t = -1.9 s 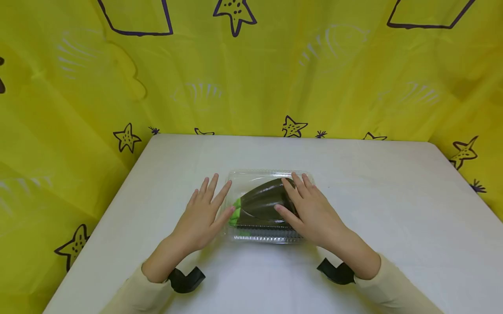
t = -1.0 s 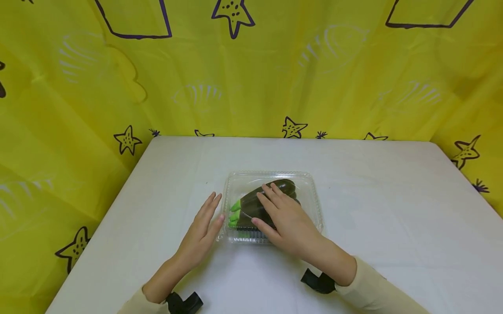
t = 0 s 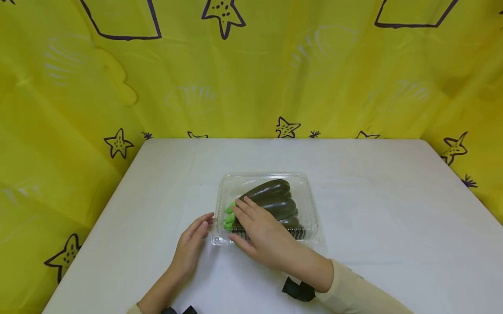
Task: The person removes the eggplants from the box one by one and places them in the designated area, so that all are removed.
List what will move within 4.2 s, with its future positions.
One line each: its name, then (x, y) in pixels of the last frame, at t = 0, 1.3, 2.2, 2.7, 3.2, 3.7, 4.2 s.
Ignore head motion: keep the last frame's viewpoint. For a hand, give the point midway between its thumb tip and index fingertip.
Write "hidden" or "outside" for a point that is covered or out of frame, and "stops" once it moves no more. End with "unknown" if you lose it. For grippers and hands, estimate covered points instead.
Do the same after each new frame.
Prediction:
left hand: (213, 219) (218, 233) (219, 242) stops
right hand: (234, 223) (228, 225) stops

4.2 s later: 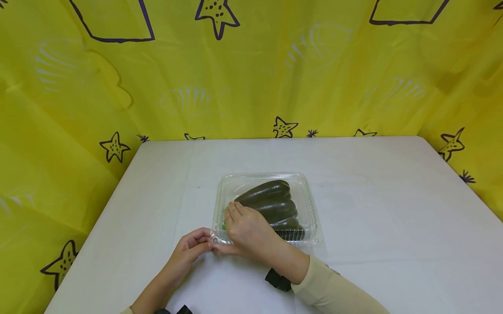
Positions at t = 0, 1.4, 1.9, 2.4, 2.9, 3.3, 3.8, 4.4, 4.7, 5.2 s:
right hand: (223, 229) (222, 228) (222, 227) (222, 228) (228, 227) (236, 229) (253, 231) (282, 231) (295, 231) (304, 234)

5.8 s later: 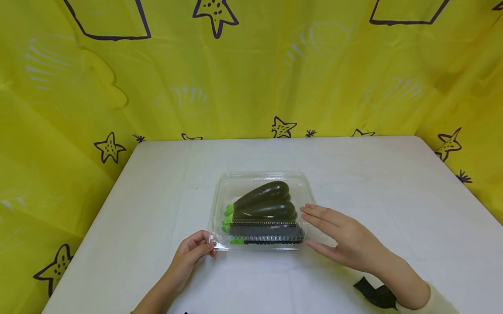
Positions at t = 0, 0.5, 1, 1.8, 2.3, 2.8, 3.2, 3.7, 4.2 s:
clear plastic box lid: (264, 201) (265, 188) (268, 176) (266, 155) (262, 147) (261, 140) (260, 143) (260, 149) (260, 153)
right hand: (309, 230) (314, 205) (315, 180) (315, 148) (310, 135) (304, 133) (302, 141) (300, 151) (299, 156)

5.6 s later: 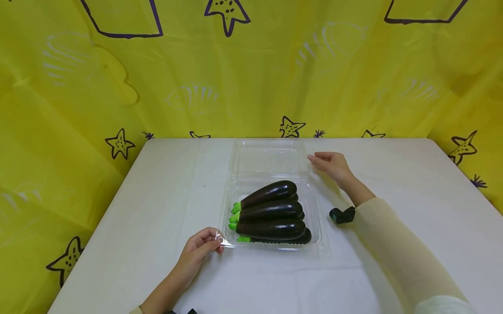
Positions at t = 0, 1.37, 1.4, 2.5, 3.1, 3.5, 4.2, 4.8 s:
dark purple eggplant: (267, 192) (267, 192) (267, 192) (267, 192) (271, 183) (282, 176) (298, 170) (320, 171)
right hand: (315, 155) (296, 173) (295, 174) (278, 190) (286, 181) (298, 173) (319, 168) (339, 173)

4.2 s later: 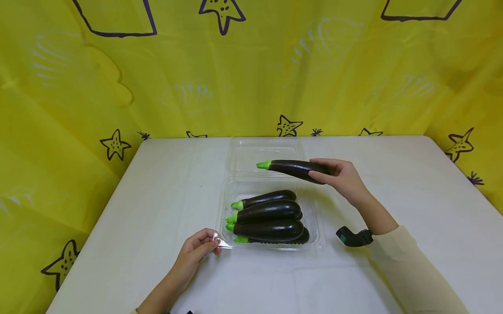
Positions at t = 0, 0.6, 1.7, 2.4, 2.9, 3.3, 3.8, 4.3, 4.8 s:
dark purple eggplant: (296, 169) (316, 170) (338, 186) (330, 197) (326, 197) (325, 198) stops
right hand: (316, 168) (337, 172) (353, 188) (343, 200) (334, 207) (333, 208) (333, 207) (342, 194) (337, 190)

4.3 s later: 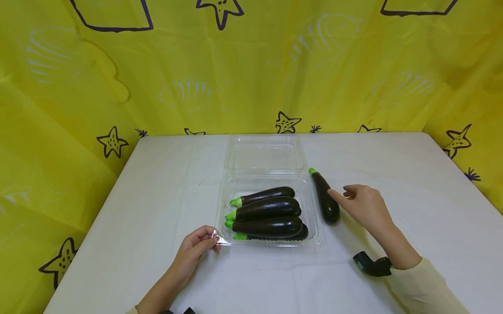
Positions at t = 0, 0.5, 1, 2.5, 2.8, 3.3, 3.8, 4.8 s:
dark purple eggplant: (266, 208) (266, 208) (266, 208) (265, 208) (265, 208) (265, 207) (265, 205) (295, 185)
right hand: (341, 191) (336, 187) (314, 189) (274, 207) (272, 208) (268, 209) (268, 207) (302, 185)

